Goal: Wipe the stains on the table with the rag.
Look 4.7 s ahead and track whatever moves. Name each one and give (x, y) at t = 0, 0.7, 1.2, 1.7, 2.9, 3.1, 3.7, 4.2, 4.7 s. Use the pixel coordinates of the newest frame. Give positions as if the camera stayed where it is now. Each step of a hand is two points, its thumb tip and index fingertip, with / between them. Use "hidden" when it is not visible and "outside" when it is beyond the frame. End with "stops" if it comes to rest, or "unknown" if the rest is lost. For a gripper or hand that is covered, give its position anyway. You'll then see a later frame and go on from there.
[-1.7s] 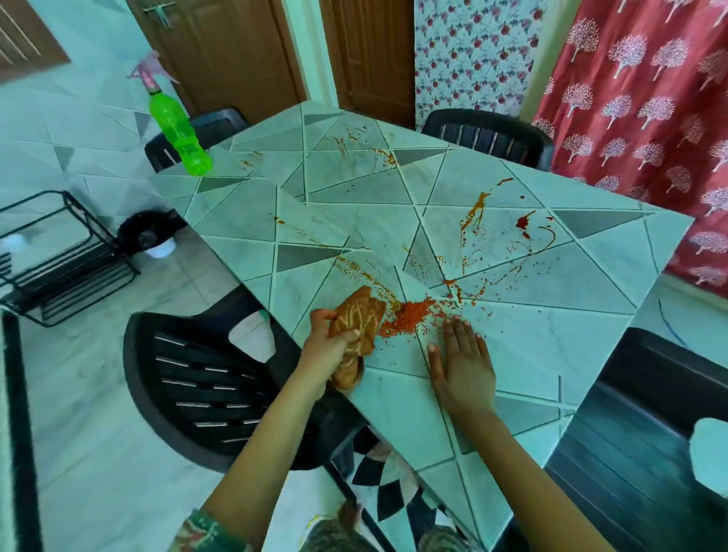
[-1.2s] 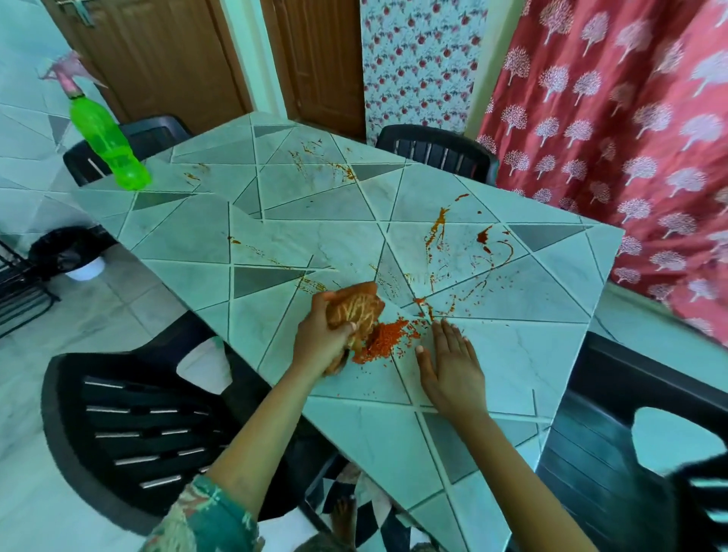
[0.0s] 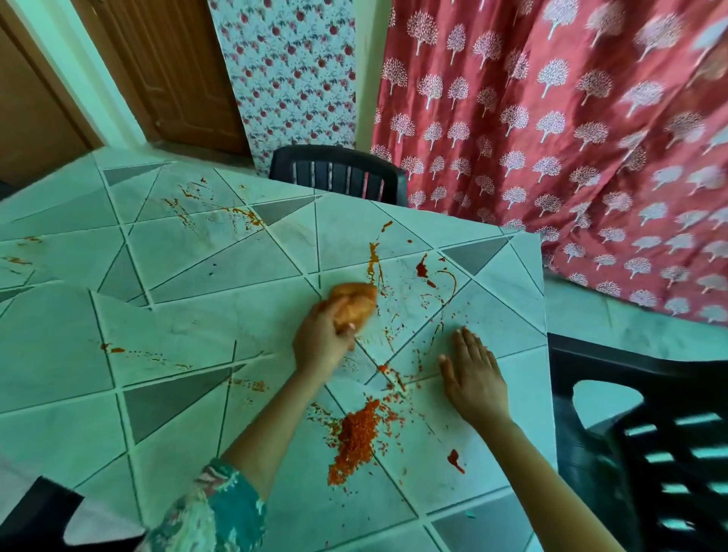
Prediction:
orange rag: (354, 305) (404, 299) (322, 203) (417, 229) (434, 205) (461, 217) (503, 237) (512, 331) (511, 295)
left hand: (351, 322)/(343, 293) (392, 313)/(400, 286) (319, 211)/(309, 199) (406, 236)/(414, 216) (430, 212)/(428, 195) (455, 227)/(461, 207) (487, 243)/(503, 225) (494, 340)/(521, 334) (486, 301)/(510, 287)
right hand: (443, 353)/(460, 325) (464, 325)/(480, 304) (466, 294)/(480, 279) (466, 296)/(482, 280) (504, 326)/(521, 308) (499, 327)/(521, 308) (513, 322)/(541, 304) (536, 320)/(553, 305) (564, 354)/(554, 333)

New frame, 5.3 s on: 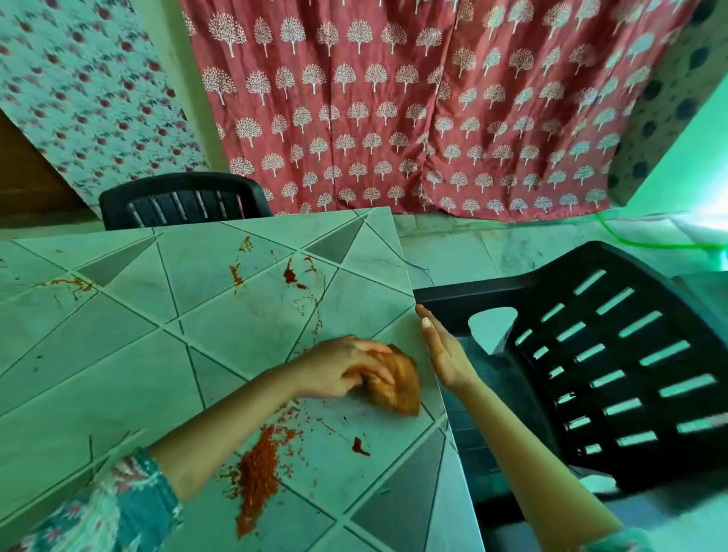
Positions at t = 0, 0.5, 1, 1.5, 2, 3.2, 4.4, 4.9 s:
orange rag: (392, 380) (382, 365) (393, 313) (316, 263) (308, 348) (343, 437) (441, 539) (287, 364)
left hand: (362, 373)/(396, 372) (356, 375)/(390, 356) (373, 322)/(402, 306) (299, 276)/(318, 251) (284, 362)/(309, 334) (306, 440)/(355, 440) (397, 519)/(444, 526) (257, 383)/(291, 351)
right hand: (420, 315)/(416, 304) (417, 314)/(416, 303) (419, 306)/(420, 292) (392, 315)/(400, 295) (385, 319)/(398, 295) (425, 426)/(427, 392) (465, 465)/(453, 422) (387, 483)/(403, 413)

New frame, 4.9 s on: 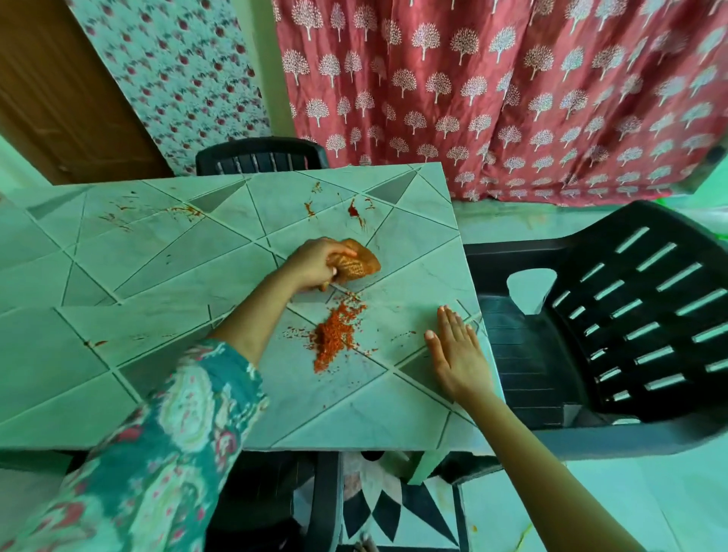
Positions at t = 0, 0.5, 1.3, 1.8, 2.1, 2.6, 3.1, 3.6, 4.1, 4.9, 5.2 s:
orange rag: (354, 262) (354, 339) (305, 341) (322, 363) (239, 398) (361, 370) (366, 346) (393, 318) (439, 333) (458, 404) (478, 378)
left hand: (331, 273)/(357, 252) (334, 346)/(367, 326) (283, 353)/(300, 320) (313, 368)/(313, 335) (242, 394)/(223, 375) (348, 368)/(336, 341) (344, 355)/(349, 323) (364, 330)/(389, 312) (414, 330)/(445, 326) (429, 389)/(460, 409) (445, 362)/(478, 379)
right hand: (431, 332)/(444, 305) (421, 342)/(437, 311) (422, 346)/(436, 313) (436, 364)/(437, 326) (455, 382)/(443, 337) (459, 381)/(445, 337) (456, 374)/(448, 333) (455, 369)/(450, 329) (456, 361)/(462, 324) (506, 336)/(503, 316) (509, 329)/(489, 323)

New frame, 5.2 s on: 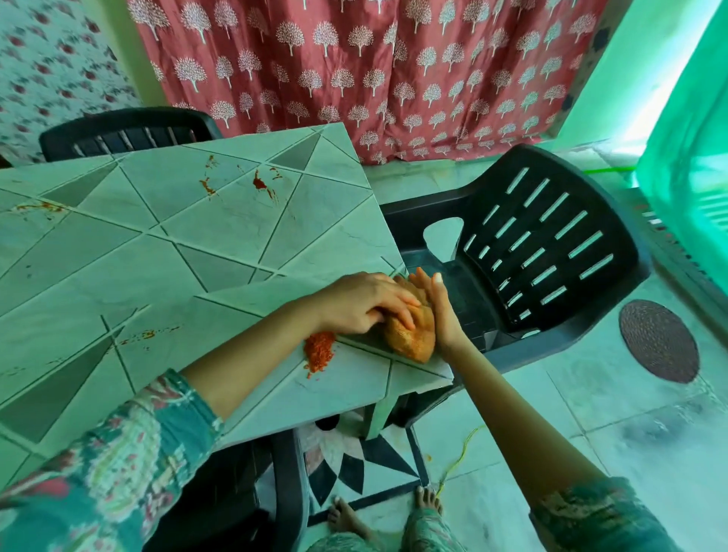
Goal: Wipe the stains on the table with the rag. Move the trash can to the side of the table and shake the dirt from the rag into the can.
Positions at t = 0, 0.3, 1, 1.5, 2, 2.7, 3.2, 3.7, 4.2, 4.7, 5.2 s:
orange rag: (411, 322) (387, 357) (314, 269) (227, 296) (211, 324) stops
left hand: (379, 316)/(411, 324) (361, 345)/(384, 367) (284, 272)/(318, 260) (244, 314)/(226, 287) (187, 505)/(161, 472) unknown
right hand: (431, 271)/(413, 272) (433, 276)/(417, 272) (382, 307)/(387, 274) (373, 318)/(382, 282) (315, 411)/(297, 366) unknown

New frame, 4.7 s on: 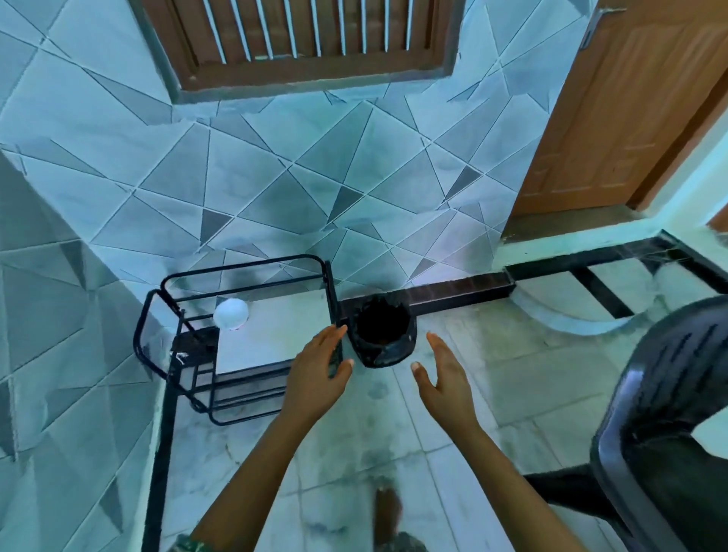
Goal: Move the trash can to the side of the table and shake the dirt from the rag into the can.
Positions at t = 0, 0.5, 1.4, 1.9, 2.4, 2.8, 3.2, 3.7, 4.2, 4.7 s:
trash can with black liner: (381, 331) (381, 331) (378, 331) (396, 306) (410, 283) (412, 366) outside hidden hidden hidden
left hand: (351, 358)/(344, 326) (366, 272)/(366, 260) (352, 325)/(347, 321) (366, 294)/(366, 293) (377, 258)/(377, 257) (399, 307)/(394, 305) outside unknown
right hand: (413, 360)/(426, 333) (399, 276)/(409, 272) (402, 339)/(403, 343) (424, 317)/(426, 323) (446, 308)/(450, 305) (436, 428)/(446, 433) outside unknown

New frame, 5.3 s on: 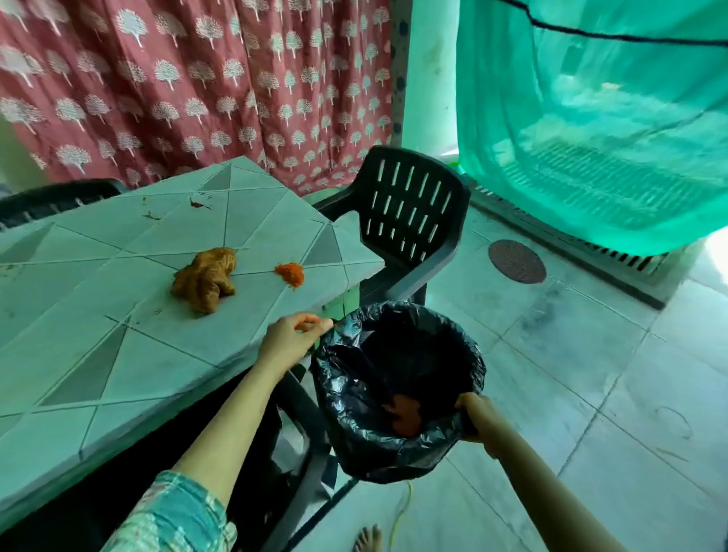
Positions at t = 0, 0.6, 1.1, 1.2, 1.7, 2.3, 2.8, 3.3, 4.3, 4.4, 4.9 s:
orange rag: (205, 279) (213, 267) (252, 265) (253, 267) (289, 259) (313, 268) (303, 241) (268, 263) (374, 290) (378, 282) (379, 324)
trash can with black liner: (398, 389) (378, 365) (371, 380) (371, 379) (366, 383) (367, 383) (369, 383) (369, 383) (383, 377) stops
left hand: (332, 320)/(325, 321) (243, 271)/(213, 254) (251, 274)/(238, 256) (256, 278)/(240, 260) (271, 272)/(286, 245) (303, 279)/(310, 248) (296, 253)/(303, 232) (259, 277)/(259, 248) (365, 301)/(360, 276) (372, 296)/(360, 279) (376, 333)/(371, 327)
right hand: (458, 407)/(456, 405) (424, 372)/(428, 372) (418, 381)/(423, 374) (416, 379)/(421, 372) (414, 381)/(418, 374) (415, 378)/(416, 376) (418, 381)/(421, 378) (416, 378)/(421, 378) (427, 372)/(431, 369) stops

